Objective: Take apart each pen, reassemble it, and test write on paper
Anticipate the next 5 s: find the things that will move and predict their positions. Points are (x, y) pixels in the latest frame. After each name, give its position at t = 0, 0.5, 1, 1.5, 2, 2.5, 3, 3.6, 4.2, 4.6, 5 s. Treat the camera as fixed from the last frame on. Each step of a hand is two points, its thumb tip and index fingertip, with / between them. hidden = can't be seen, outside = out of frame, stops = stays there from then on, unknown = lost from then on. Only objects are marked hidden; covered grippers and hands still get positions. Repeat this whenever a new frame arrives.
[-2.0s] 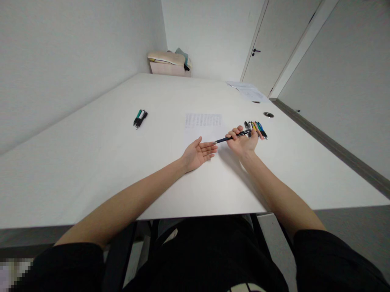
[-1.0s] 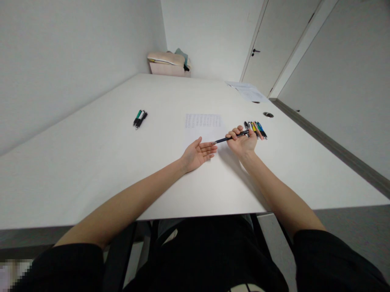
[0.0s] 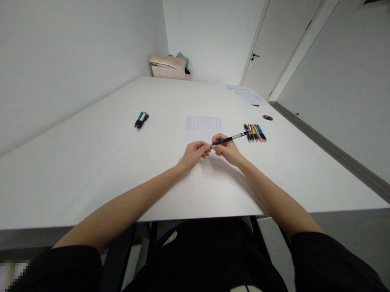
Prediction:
black pen with white label: (229, 139) (231, 138) (230, 131) (217, 119) (208, 117) stops
left hand: (210, 146)/(210, 150) (212, 147)/(212, 153) (199, 151)/(201, 146) stops
right hand: (212, 147)/(214, 144) (213, 147)/(215, 145) (216, 138)/(219, 139) (205, 127)/(207, 128) (200, 124)/(200, 126) stops

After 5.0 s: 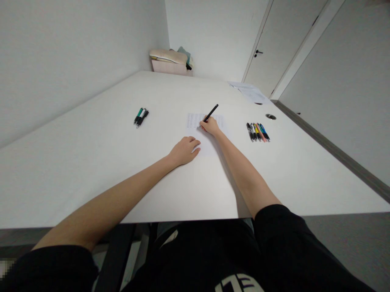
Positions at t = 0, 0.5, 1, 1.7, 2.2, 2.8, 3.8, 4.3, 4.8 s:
black pen with white label: (209, 115) (209, 115) (209, 115) (223, 115) (235, 136) (230, 142) stops
left hand: (199, 149)/(201, 145) (199, 149)/(200, 145) (199, 149)/(200, 144) (199, 149)/(201, 145) (199, 149)/(200, 143) (206, 147)/(207, 141) (213, 147)/(211, 147) (204, 139)/(212, 147) (204, 139)/(212, 146)
right hand: (202, 123)/(202, 125) (202, 122)/(202, 125) (202, 122)/(202, 125) (209, 115)/(212, 118) (223, 130)/(226, 134) (215, 139)/(218, 142) (255, 128)/(240, 138) (254, 131)/(243, 139) (251, 134)/(243, 138)

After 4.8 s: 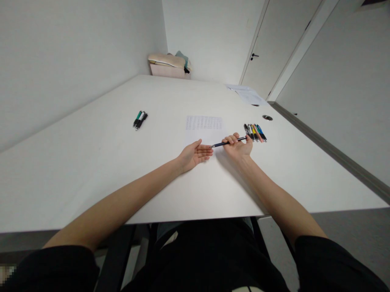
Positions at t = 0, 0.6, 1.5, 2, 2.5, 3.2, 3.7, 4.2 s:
black pen with white label: (229, 142) (229, 142) (226, 136) (229, 126) (244, 124) (242, 130) (243, 131) (245, 132)
left hand: (202, 140)/(210, 147) (201, 140)/(210, 147) (209, 148)/(208, 151) (206, 144)/(205, 144) (193, 140)/(192, 145) (194, 141)/(192, 147) stops
right hand: (247, 134)/(240, 139) (246, 135)/(240, 138) (230, 130)/(228, 131) (222, 132)/(220, 124) (246, 129)/(246, 122) (245, 131)/(246, 129) (237, 129)/(238, 130) (222, 150)/(223, 151)

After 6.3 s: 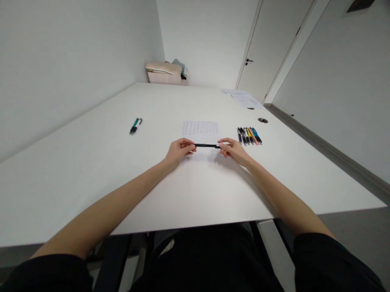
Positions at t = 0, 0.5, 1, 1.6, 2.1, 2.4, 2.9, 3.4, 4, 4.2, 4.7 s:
left hand: (197, 146)/(193, 145) (195, 150)/(193, 145) (197, 152)/(197, 149) (199, 152)/(200, 152) (198, 153)/(199, 151) (199, 154)/(199, 152) (198, 153)/(198, 156) (192, 145)/(195, 155) (196, 150)/(197, 150) (196, 149)/(195, 157) (195, 152)/(198, 150)
right hand: (218, 144)/(218, 144) (218, 148)/(218, 144) (219, 146)/(219, 145) (208, 152)/(207, 149) (209, 151)/(209, 151) stops

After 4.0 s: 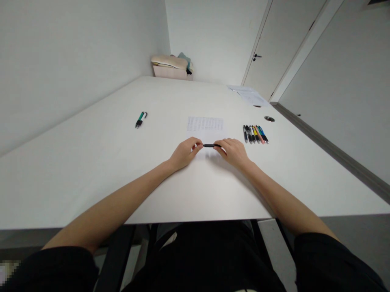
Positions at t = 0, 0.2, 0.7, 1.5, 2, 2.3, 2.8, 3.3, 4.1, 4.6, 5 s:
all-black pen (barrel): (211, 146) (212, 147) (210, 147) (214, 146) (218, 144) (219, 143) (220, 143) (220, 143) (217, 144) stops
small silver pen tip cone: (202, 145) (201, 147) (202, 146) (200, 145) (199, 144) (197, 142) (188, 152) (187, 154) stops
left hand: (202, 146)/(202, 146) (201, 145)/(199, 153) (200, 148)/(203, 146) (199, 145)/(199, 148) (198, 146)/(198, 145) (197, 144)/(197, 143) (186, 152)/(188, 151) (182, 155)/(187, 155) (193, 146)/(196, 142) (200, 149)/(201, 147) (197, 146)/(198, 146)

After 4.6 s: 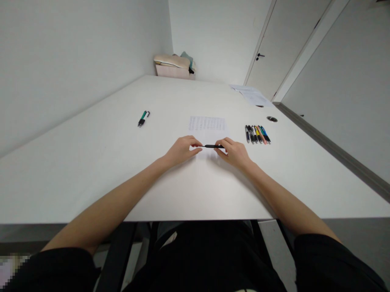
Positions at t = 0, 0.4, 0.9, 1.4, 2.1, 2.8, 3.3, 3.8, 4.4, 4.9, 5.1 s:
all-black pen (barrel): (215, 146) (217, 145) (225, 141) (232, 137) (225, 143) (224, 145) (226, 144) (233, 140) (233, 140) (231, 141) (226, 144)
thin pen ink refill: (202, 146) (203, 144) (202, 138) (200, 138) (207, 144) (208, 146) (209, 146) (216, 141) (217, 141) (215, 142) (211, 146)
left hand: (201, 149)/(202, 147) (198, 145)/(199, 146) (192, 140)/(192, 141) (191, 139)/(191, 140) (196, 144)/(197, 145) (196, 148)/(200, 146) (195, 149)/(196, 148) (193, 154)/(194, 154) (193, 157)/(194, 157) (195, 148)/(195, 148) (197, 147)/(199, 146)
right hand: (216, 148)/(216, 146) (218, 148)/(218, 145) (226, 144)/(226, 142) (231, 140)/(232, 136) (222, 145)/(221, 146) (221, 147)/(221, 148) (223, 146)/(222, 146) (230, 142)/(230, 143) (230, 142)/(230, 143) (228, 144)/(227, 144) (223, 147)/(223, 148)

